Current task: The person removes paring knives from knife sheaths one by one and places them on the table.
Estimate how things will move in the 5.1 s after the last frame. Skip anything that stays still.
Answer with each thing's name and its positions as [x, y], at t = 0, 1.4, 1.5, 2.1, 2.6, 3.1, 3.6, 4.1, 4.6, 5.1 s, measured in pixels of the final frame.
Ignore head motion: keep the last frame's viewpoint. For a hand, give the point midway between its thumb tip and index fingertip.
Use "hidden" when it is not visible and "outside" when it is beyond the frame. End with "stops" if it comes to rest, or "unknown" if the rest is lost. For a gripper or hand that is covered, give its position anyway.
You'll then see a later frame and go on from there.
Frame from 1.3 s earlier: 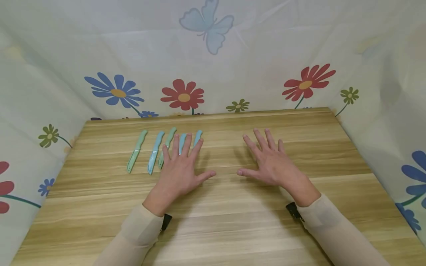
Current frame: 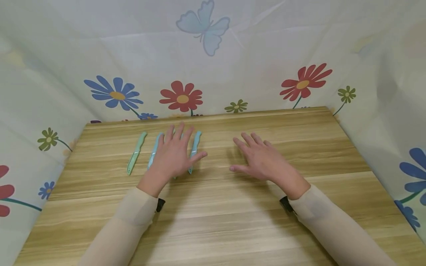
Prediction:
blue-handled paring knife: [196, 143] [196, 143] [196, 143] [196, 143] [196, 148] [196, 149] [199, 148] [200, 149] [203, 145] [209, 140]
blue knife sheath: [191, 166] [191, 166] [191, 166] [191, 166] [192, 162] [197, 162] [202, 160] [205, 159] [211, 153] [220, 147]
left hand: [196, 139] [192, 128] [192, 131] [195, 133] [194, 133] [191, 132] [191, 133] [191, 135] [190, 130] [192, 124]
right hand: [228, 152] [209, 157] [209, 157] [207, 156] [206, 158] [205, 160] [202, 167] [207, 166] [212, 161] [222, 153]

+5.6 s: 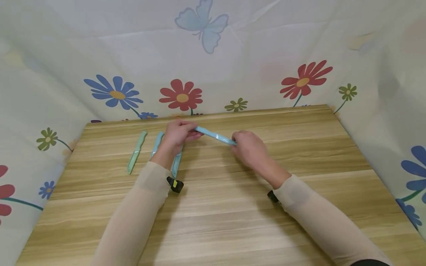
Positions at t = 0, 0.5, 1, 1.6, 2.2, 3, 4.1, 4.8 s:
blue-handled paring knife: [211, 134] [212, 135] [212, 138] [216, 142] stops
blue knife sheath: [226, 140] [229, 138] [229, 139] [234, 140] stops
left hand: [193, 124] [191, 129] [189, 135] [195, 139] [195, 140] [194, 138] [208, 139] [214, 143]
right hand: [229, 145] [231, 139] [233, 139] [237, 141] stops

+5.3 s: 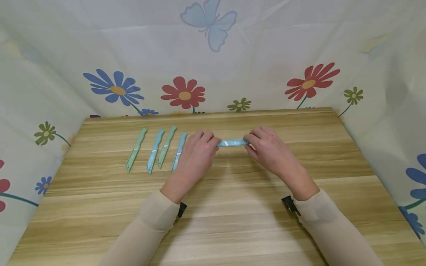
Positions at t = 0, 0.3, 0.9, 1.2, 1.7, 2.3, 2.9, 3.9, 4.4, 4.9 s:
blue knife sheath: [238, 143] [238, 144] [235, 148] stops
right hand: [240, 144] [235, 143] [229, 147] [230, 149] stops

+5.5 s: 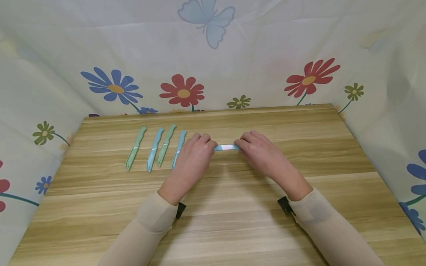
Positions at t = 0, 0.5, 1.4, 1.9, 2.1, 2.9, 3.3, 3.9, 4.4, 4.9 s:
blue knife sheath: [236, 147] [237, 147] [237, 147] [238, 147] [239, 147] [239, 146] [240, 147] [243, 144] [248, 140] [257, 140]
right hand: [232, 148] [232, 148] [233, 148] [234, 147] [233, 148] [234, 148] [235, 147] [239, 145] [243, 142] [251, 142]

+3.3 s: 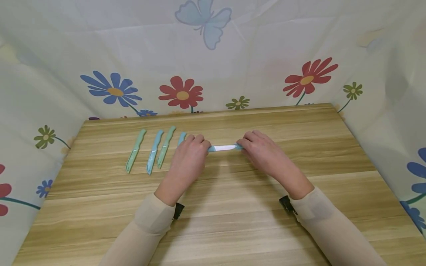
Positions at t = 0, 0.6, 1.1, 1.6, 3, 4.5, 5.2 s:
blue-handled paring knife: [213, 149] [210, 148] [209, 149] [220, 148] [262, 152] [268, 149] [265, 163]
blue knife sheath: [240, 147] [242, 145] [247, 141] [256, 141] [270, 148] [271, 152] [271, 160]
left hand: [203, 150] [202, 149] [202, 148] [212, 149] [247, 155] [252, 155] [255, 157]
right hand: [235, 148] [238, 146] [243, 142] [251, 142] [266, 152] [266, 155] [264, 157]

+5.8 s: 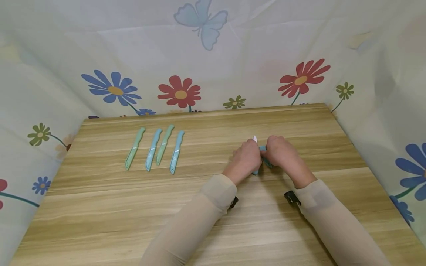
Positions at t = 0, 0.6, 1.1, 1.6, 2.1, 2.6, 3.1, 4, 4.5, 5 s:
left hand: [251, 153] [250, 153] [247, 151] [236, 147] [220, 144] [200, 141] [182, 135] [177, 136] stops
right hand: [260, 154] [260, 154] [260, 153] [251, 141] [239, 143] [227, 144] [217, 149] [206, 156] [205, 158] [202, 159]

